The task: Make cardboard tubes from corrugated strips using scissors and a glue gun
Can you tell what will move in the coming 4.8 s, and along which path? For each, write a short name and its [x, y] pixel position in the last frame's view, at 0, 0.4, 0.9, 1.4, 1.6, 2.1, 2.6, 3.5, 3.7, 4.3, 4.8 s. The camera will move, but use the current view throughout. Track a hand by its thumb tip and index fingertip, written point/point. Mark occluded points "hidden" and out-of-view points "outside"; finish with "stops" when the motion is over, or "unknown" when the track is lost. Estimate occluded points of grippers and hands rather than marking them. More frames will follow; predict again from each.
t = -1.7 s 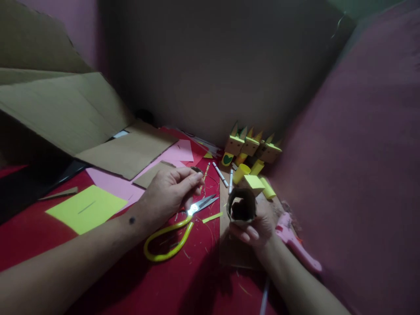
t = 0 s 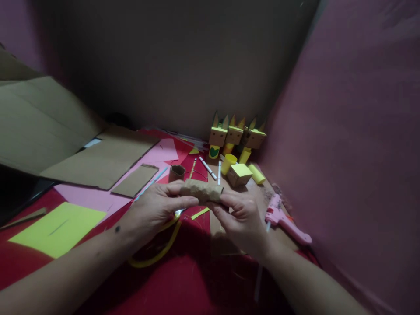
rolled brown cardboard tube: [201, 193] [201, 192] [196, 200] [196, 203] [198, 204] [202, 196] [200, 190] [199, 188] [199, 188] [196, 190] [194, 190]
right hand: [210, 202]/[205, 214] [212, 216]/[208, 207] [212, 224]/[205, 218] [209, 224]/[202, 225] [210, 225]/[202, 226] [220, 208]/[214, 222] [219, 201]/[216, 215] [205, 200]/[207, 205] [208, 199]/[212, 207] [209, 200]/[206, 205] [206, 194]/[209, 207]

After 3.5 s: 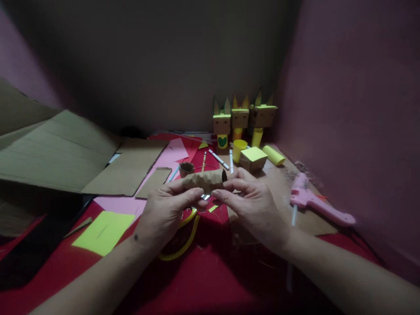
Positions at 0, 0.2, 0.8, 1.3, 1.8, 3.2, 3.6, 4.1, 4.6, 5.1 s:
rolled brown cardboard tube: [205, 181] [205, 181] [203, 183] [199, 184] [203, 186] [189, 181] [192, 186] [193, 184] [194, 185] [203, 182]
left hand: [208, 191]/[209, 176] [208, 192]/[211, 177] [210, 194]/[215, 179] [209, 195]/[215, 177] [211, 198]/[217, 183] [194, 184]/[202, 174] [197, 188]/[204, 179] [196, 186]/[200, 176] [199, 187]/[207, 176] [206, 186]/[213, 177]
right hand: [213, 193]/[216, 198] [215, 192]/[221, 199] [217, 192]/[215, 198] [212, 187]/[218, 200] [215, 183]/[221, 190] [217, 178]/[220, 169] [205, 194]/[208, 201] [206, 191]/[214, 203] [205, 189]/[212, 198] [207, 188]/[202, 184]

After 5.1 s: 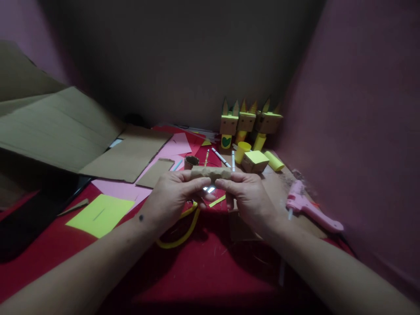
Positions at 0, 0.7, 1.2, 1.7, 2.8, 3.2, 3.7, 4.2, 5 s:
rolled brown cardboard tube: [211, 175] [212, 175] [208, 175] [211, 177] [218, 172] [218, 175] [214, 178] [211, 184] [211, 188]
left hand: [214, 179]/[220, 173] [215, 179]/[218, 176] [215, 180]/[219, 173] [218, 185]/[226, 177] [204, 174]/[201, 179] [205, 176]/[205, 177] [207, 186]/[212, 181] [208, 187]/[206, 182] [200, 179]/[203, 172]
right hand: [215, 182]/[210, 177] [215, 185]/[211, 181] [219, 175]/[221, 181] [223, 176]/[220, 183] [228, 186]/[219, 187] [230, 188]/[222, 198] [229, 189]/[220, 197] [231, 202]/[218, 205] [231, 202]/[223, 211]

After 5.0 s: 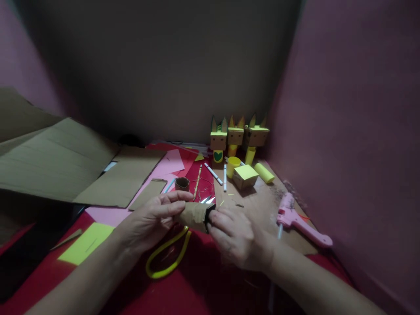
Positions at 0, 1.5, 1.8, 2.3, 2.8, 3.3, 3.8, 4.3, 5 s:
rolled brown cardboard tube: [197, 215] [196, 217] [196, 221] [197, 222] [199, 222] [204, 201] [205, 206] [205, 203] [200, 205]
left hand: [187, 207]/[191, 197] [190, 218]/[195, 199] [202, 228]/[209, 211] [197, 227]/[210, 215] [197, 224]/[209, 215] [189, 197]/[194, 189] [193, 202]/[194, 193] [195, 219]/[193, 205] [197, 208]/[198, 213]
right hand: [214, 232]/[210, 238] [213, 233]/[209, 239] [207, 237]/[208, 245] [210, 236]/[205, 241] [211, 233]/[206, 242] [211, 213]/[211, 213] [214, 211]/[214, 211] [216, 206]/[221, 207] [206, 211]/[204, 210]

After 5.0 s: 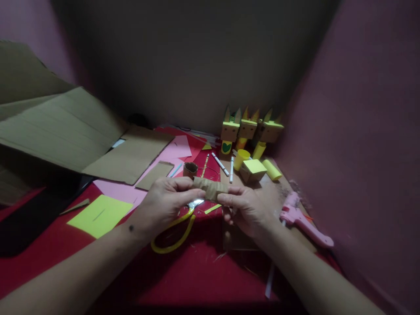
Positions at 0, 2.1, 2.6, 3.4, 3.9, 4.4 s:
rolled brown cardboard tube: [211, 190] [259, 217] [257, 214] [206, 212] [206, 216] [201, 209]
left hand: [208, 191]/[208, 196] [196, 188]/[206, 190] [196, 191]/[206, 194] [196, 202]/[218, 198] [204, 205]/[215, 204] [197, 200]/[207, 198]
right hand: [216, 197]/[212, 195] [239, 206]/[243, 214] [239, 202]/[244, 213] [221, 206]/[223, 211] [219, 208]/[220, 211] [219, 207]/[221, 207]

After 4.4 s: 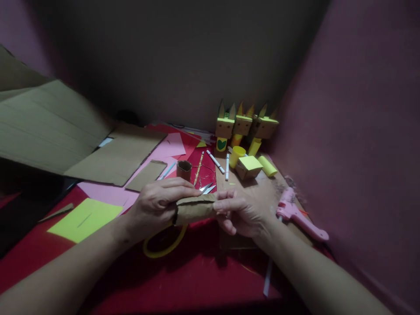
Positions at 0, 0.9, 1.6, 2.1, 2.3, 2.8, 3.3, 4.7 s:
rolled brown cardboard tube: [196, 210] [199, 202] [198, 205] [194, 222] [193, 226] [190, 231] [193, 243] [197, 220]
pink hot glue gun: [297, 217] [297, 217] [297, 217] [297, 217] [297, 217] [297, 217] [297, 217] [252, 229]
left hand: [191, 200]/[201, 197] [190, 200]/[197, 205] [193, 201]/[200, 201] [196, 211]/[205, 212] [198, 213]/[205, 215] [195, 215]/[202, 227] [196, 220]/[201, 234] [196, 208]/[205, 211]
right hand: [214, 207]/[216, 207] [212, 195]/[212, 199] [218, 193]/[221, 194] [209, 217]/[197, 220] [207, 227]/[193, 226] [207, 232]/[190, 236] [206, 232]/[192, 235] [258, 247]/[240, 213]

